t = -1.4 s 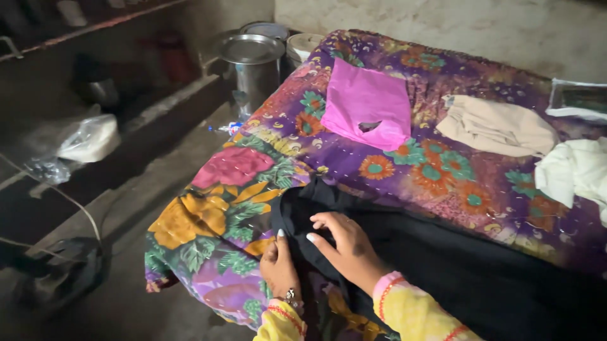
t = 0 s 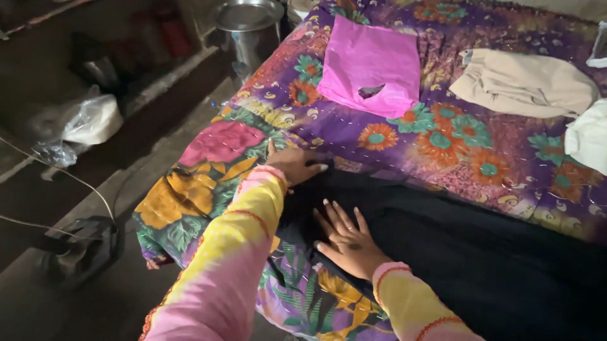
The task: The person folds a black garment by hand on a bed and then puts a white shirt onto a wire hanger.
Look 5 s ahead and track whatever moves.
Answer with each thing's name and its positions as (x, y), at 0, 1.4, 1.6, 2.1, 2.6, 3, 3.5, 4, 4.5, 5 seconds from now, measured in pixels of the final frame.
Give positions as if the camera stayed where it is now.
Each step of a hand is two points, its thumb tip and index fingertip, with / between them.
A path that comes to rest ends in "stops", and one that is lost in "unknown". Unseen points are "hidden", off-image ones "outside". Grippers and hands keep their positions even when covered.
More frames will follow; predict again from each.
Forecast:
black garment: (465, 260) (492, 283) (502, 274) (478, 247) (480, 244) (476, 254) (487, 262) (456, 274) stops
left hand: (324, 168)/(322, 151) (281, 233)/(272, 232) (295, 199)/(288, 182) (311, 160)/(308, 156) (318, 151)/(314, 138) (345, 222)/(337, 184) (363, 223)/(352, 178) (361, 218)/(347, 177) stops
right hand: (320, 246)/(320, 211) (356, 299)/(344, 272) (365, 256)/(365, 247) (389, 185)/(395, 177) (377, 202)/(383, 176) (382, 209)/(388, 183) (378, 208)/(384, 183) (462, 239)/(481, 212) (509, 275)/(533, 247) (561, 301)/(586, 275)

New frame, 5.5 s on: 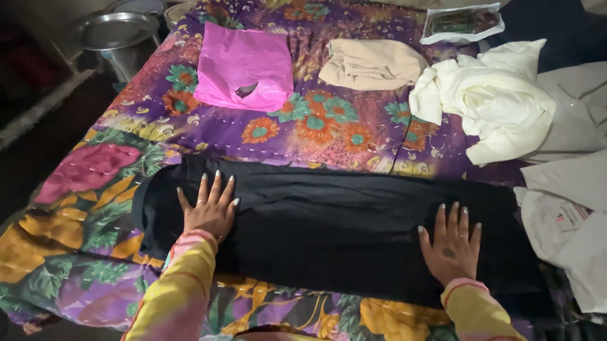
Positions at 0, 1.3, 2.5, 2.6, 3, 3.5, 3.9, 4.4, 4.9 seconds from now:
white collared shirt: (569, 223) (569, 223) (569, 223) (569, 223) (569, 223) outside outside outside outside
left hand: (235, 203)/(231, 178) (323, 301)/(305, 254) (323, 308)/(313, 265) (323, 307)/(312, 265) (323, 308)/(311, 267) (324, 306)/(313, 265) (320, 303)/(311, 263) stops
right hand: (423, 230)/(444, 206) (476, 299)/(488, 283) (516, 282)/(547, 273) (520, 286)/(552, 278) (514, 288)/(545, 278) (582, 289)/(600, 280) (591, 282)/(603, 279) outside outside

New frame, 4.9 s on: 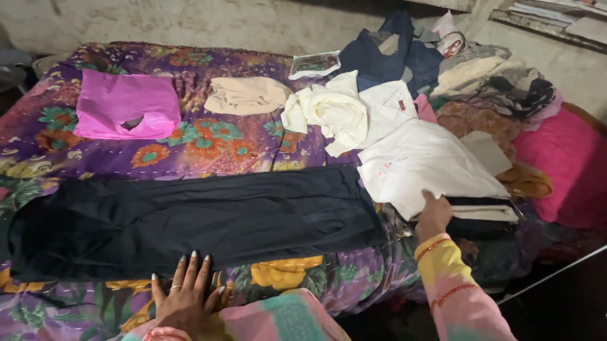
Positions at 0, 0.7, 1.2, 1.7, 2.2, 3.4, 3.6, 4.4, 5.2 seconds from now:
white collared shirt: (425, 168) (419, 159) (422, 160) (421, 154) (415, 151) (428, 160) (428, 159) (419, 155) (420, 169)
right hand: (426, 190)/(425, 192) (448, 157)/(418, 154) (407, 201)/(412, 174) (422, 181)/(427, 162) (426, 170)/(427, 152) (404, 189)/(409, 173) (414, 172)/(410, 167) (434, 156)/(424, 152) (431, 206)/(440, 218)

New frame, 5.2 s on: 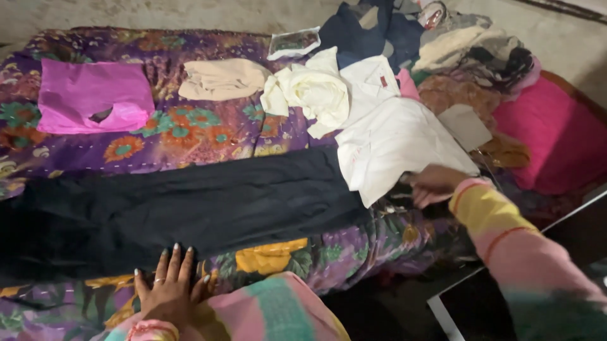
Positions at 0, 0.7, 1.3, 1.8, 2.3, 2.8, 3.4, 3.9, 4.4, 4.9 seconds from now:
white collared shirt: (398, 147) (403, 147) (396, 129) (333, 125) (237, 118) (223, 115) (282, 113) (271, 116) (139, 118) (90, 187)
wire hanger: hidden (467, 150) (454, 58) (351, 20) outside outside outside outside (133, 2) (90, 104)
left hand: (203, 281)/(189, 250) (201, 281)/(189, 249) (209, 276)/(192, 247) (246, 240)/(222, 209) (244, 230)/(235, 221) (220, 217)/(241, 216) (200, 191)/(217, 183) (156, 181)/(172, 173) outside/(11, 154) outside
right hand: (409, 183)/(419, 194) (497, 159)/(493, 158) (486, 105)/(478, 100) (408, 76)/(389, 70) (360, 20)/(328, 18) outside outside (399, 7)/(366, 5) (197, 77)/(180, 67) (134, 174)/(123, 164)

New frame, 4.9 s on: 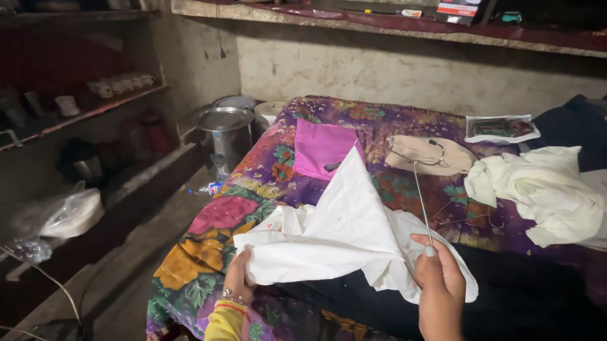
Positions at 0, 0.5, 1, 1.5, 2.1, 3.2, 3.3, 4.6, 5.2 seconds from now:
white collared shirt: (346, 239) (345, 243) (351, 252) (353, 259) (354, 259) (342, 256) (339, 254) (362, 247) (344, 265)
wire hanger: (406, 189) (395, 195) (391, 222) (393, 251) (438, 254) (422, 253) (421, 252) (441, 244) (464, 258)
left hand: (245, 250)/(250, 245) (323, 264)/(299, 223) (332, 268)/(343, 233) (327, 270)/(343, 244) (314, 277)/(334, 253) (382, 267)/(382, 245) (377, 264)/(378, 248) (354, 245)/(372, 235) (386, 296)/(385, 252)
right hand: (428, 252)/(413, 239) (417, 252)/(402, 241) (413, 270)/(398, 264) (404, 281)/(400, 289) (448, 285)/(443, 293) (436, 278)/(433, 285) (434, 279)/(432, 286) (454, 284)/(448, 286) (472, 292)/(464, 293)

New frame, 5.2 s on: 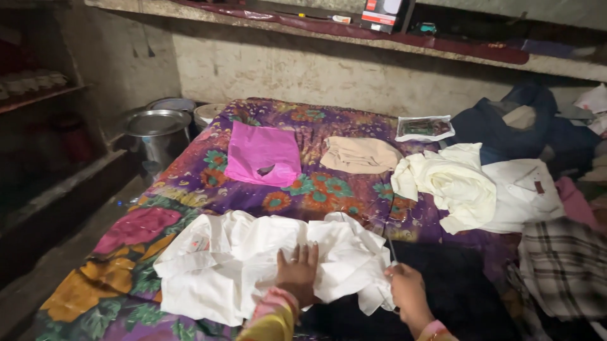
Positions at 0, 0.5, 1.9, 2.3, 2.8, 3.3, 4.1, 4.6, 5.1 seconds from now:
white collared shirt: (275, 260) (284, 258) (283, 278) (290, 276) (290, 278) (327, 290) (333, 297) (333, 295) (330, 301)
left hand: (313, 287)/(312, 244) (279, 277)/(288, 255) (348, 302)/(342, 260) (324, 301)/(316, 265) (233, 302)/(217, 276) (241, 294)/(227, 279) (246, 293)/(238, 262) (245, 313)/(247, 299) (258, 245)/(275, 219)
right hand: (394, 272)/(387, 274) (409, 281)/(403, 283) outside (457, 280)/(484, 257) (387, 287)/(415, 277) (467, 292)/(469, 292) (401, 300)/(405, 262) (405, 336)/(396, 320) (385, 275)/(384, 244)

